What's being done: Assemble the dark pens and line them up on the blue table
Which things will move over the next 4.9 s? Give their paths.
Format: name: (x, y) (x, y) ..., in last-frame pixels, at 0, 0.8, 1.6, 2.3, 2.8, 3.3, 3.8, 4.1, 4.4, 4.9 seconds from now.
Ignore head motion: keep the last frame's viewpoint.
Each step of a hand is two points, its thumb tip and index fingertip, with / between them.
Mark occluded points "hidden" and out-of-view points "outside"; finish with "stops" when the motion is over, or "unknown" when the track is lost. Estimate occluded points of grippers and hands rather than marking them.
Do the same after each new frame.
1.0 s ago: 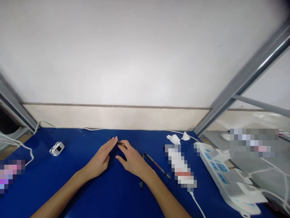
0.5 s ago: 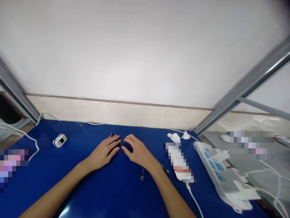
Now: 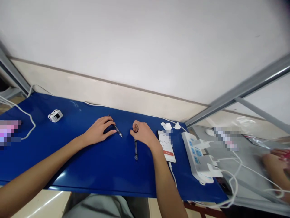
dark gel pen: (116, 128) hidden hidden hidden (102, 133) stops
dark gel pen with black refill: (136, 148) (134, 145) (133, 125) (128, 126) (129, 125) (114, 133) (110, 128) (112, 126) stops
left hand: (115, 131)/(116, 125) (109, 128)/(114, 118) (107, 121)/(111, 114) (108, 125)/(113, 115) (110, 125)/(112, 118) (115, 125)/(120, 121) (113, 120)/(111, 118) (112, 120)/(112, 121) (113, 120)/(109, 122) (112, 119)/(108, 121)
right hand: (132, 130)/(134, 130) (129, 136)/(132, 137) (136, 113)/(134, 118) (130, 115)/(127, 119) (132, 115)/(127, 121) (114, 125)/(113, 129) (111, 128)/(112, 132) (115, 125)/(114, 131) (112, 127)/(117, 129) (114, 127)/(118, 129)

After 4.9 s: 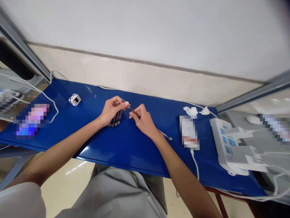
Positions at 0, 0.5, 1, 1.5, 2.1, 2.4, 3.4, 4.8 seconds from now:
left hand: (128, 102)/(124, 105) (117, 91)/(117, 95) (122, 94)/(121, 97) (118, 92)/(118, 94) (129, 103)/(130, 101) (129, 104)/(131, 101) (128, 103)/(129, 103) (126, 101)/(127, 98)
right hand: (130, 111)/(135, 113) (133, 109)/(132, 109) (133, 109)/(131, 107) (132, 110)/(132, 110) (131, 111)/(133, 110) (133, 110)/(133, 112) (132, 110)/(132, 112) (133, 107)/(131, 114)

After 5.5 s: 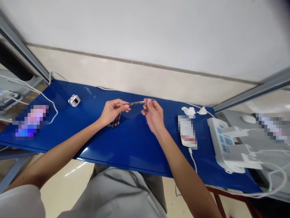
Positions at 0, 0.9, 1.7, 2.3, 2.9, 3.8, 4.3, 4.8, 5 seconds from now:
dark gel pen with black refill: (140, 103) (159, 113) (146, 104) (123, 116) (122, 117) (122, 117) hidden hidden hidden
dark gel pen with red refill: (164, 134) (164, 134) hidden hidden (148, 133) (165, 101) (140, 104) (141, 110) (141, 106)
left hand: (129, 106)/(129, 104) (119, 94)/(121, 101) (121, 97)/(123, 100) (127, 110)/(128, 104) (126, 111)/(129, 106) (123, 101)/(124, 100) (138, 98)/(141, 95) (139, 102)/(135, 103) (139, 102)/(140, 98)
right hand: (148, 99)/(146, 101) (171, 100)/(168, 108) (149, 99)/(141, 102) (135, 125)/(139, 114) (141, 133)/(147, 129) (165, 96)/(159, 101) (140, 103)/(137, 108) (136, 108)/(135, 115) (138, 107)/(135, 113)

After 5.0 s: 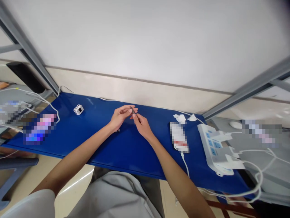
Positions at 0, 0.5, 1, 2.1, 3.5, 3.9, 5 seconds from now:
left hand: (133, 110)/(135, 107) (131, 109)/(132, 107) (131, 108)/(128, 109) (120, 99)/(119, 100) (133, 110)/(130, 108) (135, 114)/(132, 114) (134, 112)/(133, 112)
right hand: (133, 114)/(131, 120) (132, 115)/(133, 118) (132, 115)/(134, 118) (133, 115)/(131, 113) (132, 115)/(135, 117) (133, 116)/(136, 117) (133, 114)/(133, 117)

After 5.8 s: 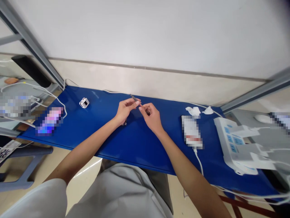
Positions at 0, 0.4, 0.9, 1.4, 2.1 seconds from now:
dark gel pen with red refill: (140, 105) (140, 103) (143, 103) (146, 106) (163, 112)
left hand: (140, 102)/(140, 104) (139, 100)/(138, 102) (143, 104)/(142, 102) (146, 109)/(144, 108) (125, 91)/(127, 98)
right hand: (140, 107)/(142, 109) (144, 104)/(144, 106) (150, 99)/(147, 104) (151, 100)/(152, 106) (174, 99)/(171, 110)

